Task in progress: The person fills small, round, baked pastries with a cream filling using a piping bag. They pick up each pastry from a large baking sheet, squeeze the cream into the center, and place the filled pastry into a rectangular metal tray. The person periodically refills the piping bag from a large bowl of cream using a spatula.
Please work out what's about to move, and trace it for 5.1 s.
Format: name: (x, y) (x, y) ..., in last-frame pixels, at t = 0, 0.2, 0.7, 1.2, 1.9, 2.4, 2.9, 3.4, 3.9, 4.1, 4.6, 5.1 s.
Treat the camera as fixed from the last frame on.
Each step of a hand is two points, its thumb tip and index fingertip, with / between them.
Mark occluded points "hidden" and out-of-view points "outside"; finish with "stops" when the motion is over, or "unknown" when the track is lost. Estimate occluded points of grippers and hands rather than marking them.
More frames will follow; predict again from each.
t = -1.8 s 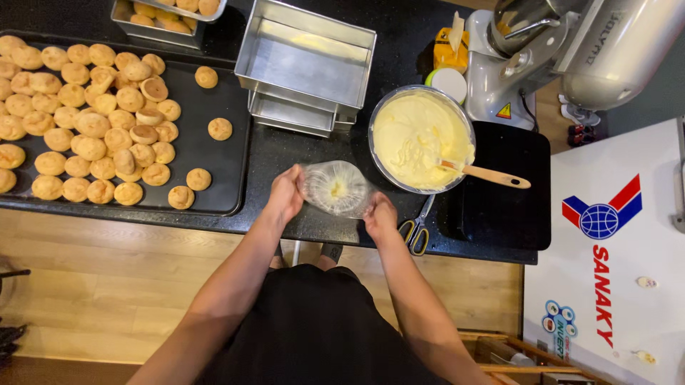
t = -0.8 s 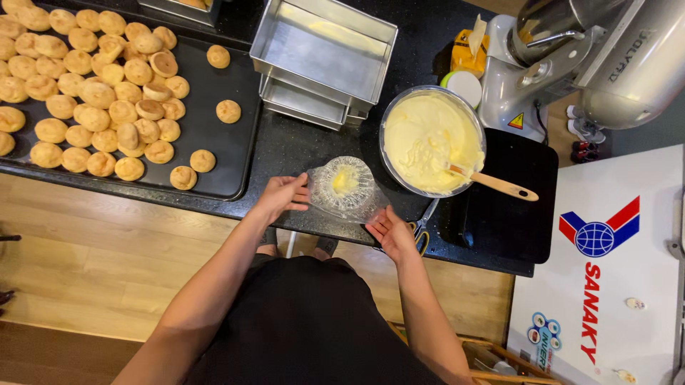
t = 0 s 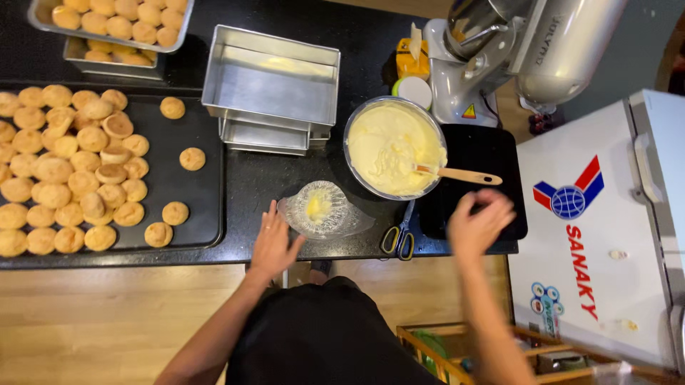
clear plastic piping bag: (321, 210) (320, 212) (327, 212) (360, 217) (319, 203) (345, 198) (346, 207) (316, 197) (312, 202) (312, 202) (315, 189) (342, 194)
clear drinking glass: (319, 209) (317, 210) (328, 209) (361, 212) (326, 201) (355, 200) (353, 205) (318, 193) (316, 198) (317, 196) (324, 186) (353, 195)
wooden-handled spatula: (452, 173) (444, 172) (451, 150) (435, 174) (436, 158) (395, 173) (368, 194) (434, 154) (421, 164) (416, 167) (428, 163) (394, 167)
left hand: (301, 235)/(288, 207) (323, 234)/(303, 198) (339, 231)/(320, 198) (367, 235)/(359, 193) (339, 222)/(314, 193) (362, 220)/(338, 183) (363, 231)/(336, 188) (334, 222)/(300, 187) (325, 228)/(298, 190) (326, 224)/(298, 188) (335, 211)/(310, 174) (359, 211)/(334, 175)
right hand: (471, 195)/(480, 198) (472, 167)/(499, 168) (468, 143)/(487, 143) (454, 167)/(463, 169) (472, 169)/(474, 182) (428, 167)/(454, 164) (399, 200)/(398, 196) (487, 151)/(505, 146) (450, 161)/(455, 162) (440, 167)/(450, 177) (459, 172)/(461, 186) (429, 161)/(448, 154)

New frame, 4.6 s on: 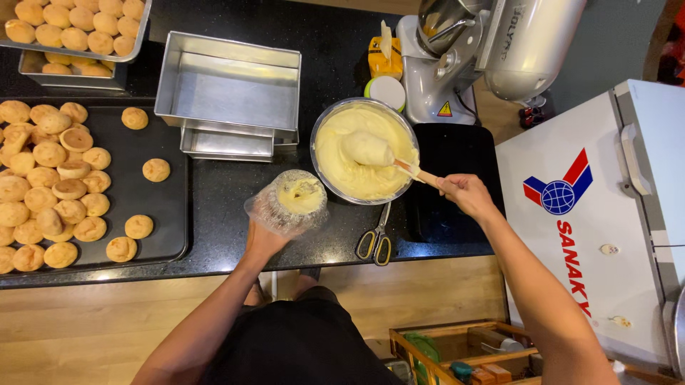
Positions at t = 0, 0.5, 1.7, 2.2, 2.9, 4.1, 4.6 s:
clear plastic piping bag: (291, 202) (317, 207) (293, 212) (287, 209) (296, 199) (264, 217) (280, 216)
clear drinking glass: (295, 200) (323, 208) (292, 209) (289, 207) (301, 199) (261, 213) (282, 212)
wooden-handled spatula: (412, 171) (373, 181) (410, 166) (402, 184) (414, 162) (409, 154) (386, 181)
left hand: (310, 224)/(284, 187) (332, 224)/(307, 188) (308, 240)/(279, 200) (307, 237)/(278, 197) (315, 219)/(290, 182) (279, 246)/(258, 211) (297, 244)/(271, 203)
right hand: (439, 181)/(441, 195) (398, 173)/(418, 166) (430, 164)/(440, 161) (423, 187)/(430, 195) (453, 168)/(457, 167) (433, 151)/(444, 150) (402, 184)/(411, 194)

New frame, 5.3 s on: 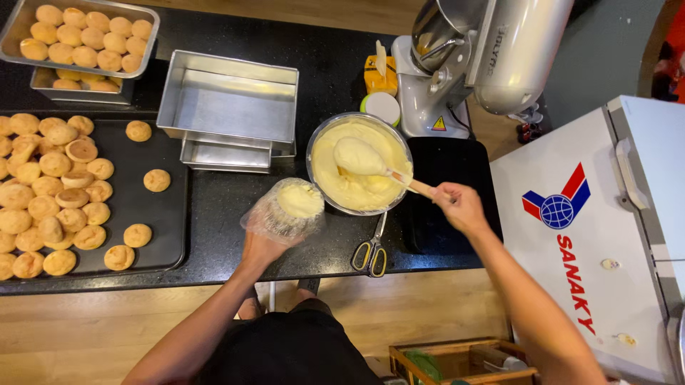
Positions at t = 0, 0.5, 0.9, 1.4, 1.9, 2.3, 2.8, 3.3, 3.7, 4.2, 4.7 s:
clear plastic piping bag: (289, 209) (298, 226) (292, 230) (276, 224) (267, 219) (257, 236) (281, 232) (273, 231) (272, 214) (275, 219) (320, 208)
clear drinking glass: (293, 206) (301, 224) (285, 226) (268, 222) (259, 216) (250, 235) (278, 231) (270, 227) stops
wooden-handled spatula: (402, 180) (345, 193) (317, 217) (323, 195) (367, 198) (388, 171) (389, 190) stops
left hand: (308, 232)/(283, 194) (319, 242)/(295, 205) (314, 263)/(294, 225) (300, 250)/(271, 210) (290, 247)/(263, 213) (271, 261)/(252, 227) (280, 251)/(272, 229) (226, 233)/(238, 230) (219, 212)/(225, 211) (235, 232)/(220, 197) (287, 189)/(272, 179)
right hand: (431, 191)/(434, 200) (372, 184)/(398, 168) (365, 214)/(363, 210) (380, 192)/(400, 185) (423, 191)/(443, 187) (411, 177)/(426, 182) (370, 247)/(350, 252) (319, 219)/(301, 221) (343, 202)/(337, 200) (372, 226)/(367, 223) (314, 231)/(314, 187)

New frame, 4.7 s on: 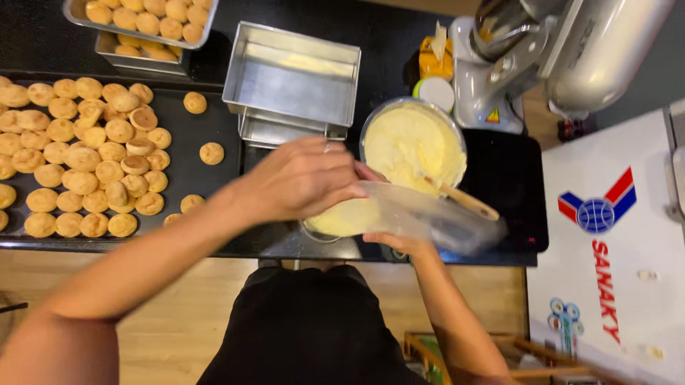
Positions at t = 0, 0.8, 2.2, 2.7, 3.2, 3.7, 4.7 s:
clear plastic piping bag: (380, 213) (469, 113) (461, 157) (453, 167) (452, 171) (455, 171) (437, 158)
small round pastry: (140, 147) (140, 147) (140, 147) (140, 147) (140, 147) (155, 153) (183, 167)
small round pastry: (192, 203) (192, 203) (192, 203) (169, 208) (199, 203) stops
left hand: (361, 197)/(345, 185) (432, 106)/(436, 77) (440, 173)/(444, 128) (181, 208)/(166, 199) (262, 168)/(259, 162) (124, 148)/(112, 134) (182, 164)/(171, 156)
right hand: (363, 232)/(366, 187) (490, 76)/(457, 83) (503, 145)/(467, 139) (506, 168)/(490, 164) (505, 172)/(492, 170) (496, 171)/(490, 169) (486, 160)/(471, 159)

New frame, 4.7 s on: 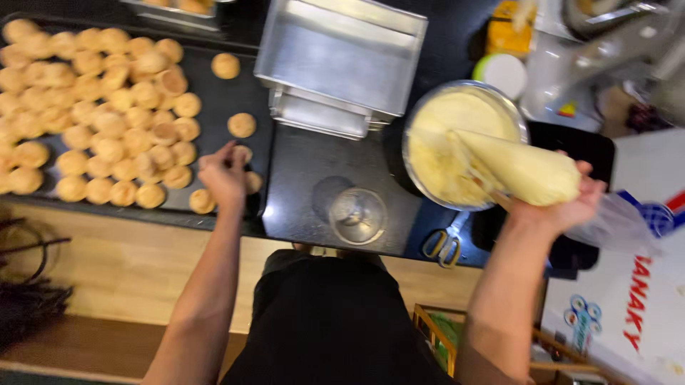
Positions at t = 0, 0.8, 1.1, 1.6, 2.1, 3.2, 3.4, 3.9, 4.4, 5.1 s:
clear plastic piping bag: (530, 173) (535, 190) (533, 193) (529, 192) (529, 192) (530, 193) (530, 192) (547, 199) (548, 201) (528, 213)
small round pastry: (241, 155) (439, 139) (451, 143) (460, 151) (454, 154) (452, 152) (453, 154) (450, 159) (446, 160) (451, 161)
left hand: (240, 152)/(230, 143) (440, 136)/(444, 125) (456, 140)/(460, 128) (468, 165)/(471, 140) (463, 168)/(465, 142) (465, 168)/(465, 141) (467, 171)/(466, 143) (463, 172)/(467, 149) (462, 175)/(467, 152) (472, 170)/(471, 158)
right hand: (600, 186)/(580, 185) (606, 198)/(587, 207) (601, 201)/(584, 213) (599, 195)/(576, 214) (600, 190)/(577, 212) (598, 192)/(576, 214) (598, 193)/(579, 212) (619, 201)/(600, 219) (633, 202)/(596, 222) (594, 240)/(571, 243)

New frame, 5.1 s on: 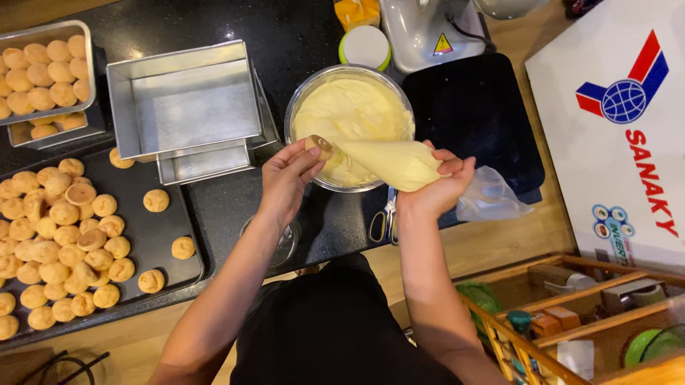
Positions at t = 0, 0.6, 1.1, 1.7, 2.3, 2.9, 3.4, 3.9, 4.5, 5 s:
clear plastic piping bag: (400, 164) (457, 205) (432, 150) (390, 138) (361, 143) (335, 146) (308, 163) (358, 174) (378, 166) (379, 168)
small round pastry: (318, 148) (242, 124) (259, 136) stops
small round pastry: (80, 194) (80, 194) (80, 194) hidden hidden (137, 183) (198, 184) (246, 189) (270, 177) (277, 174)
left hand: (314, 150)/(315, 140) (247, 131)/(235, 116) (172, 147)/(167, 141) (115, 190)/(89, 181) (139, 181)/(130, 179) (135, 184)/(131, 181) (192, 194)/(192, 168) (248, 204)/(245, 173) (271, 192)/(269, 163) (278, 187)/(276, 160)
right hand: (471, 162)/(446, 175) (537, 225)/(508, 227) (483, 158)/(465, 170) (428, 127)/(417, 138) (409, 115)/(398, 155) (376, 115)/(371, 136) (367, 113)/(353, 162) (426, 121)/(415, 172) (449, 120)/(434, 170) (446, 122)/(434, 169)

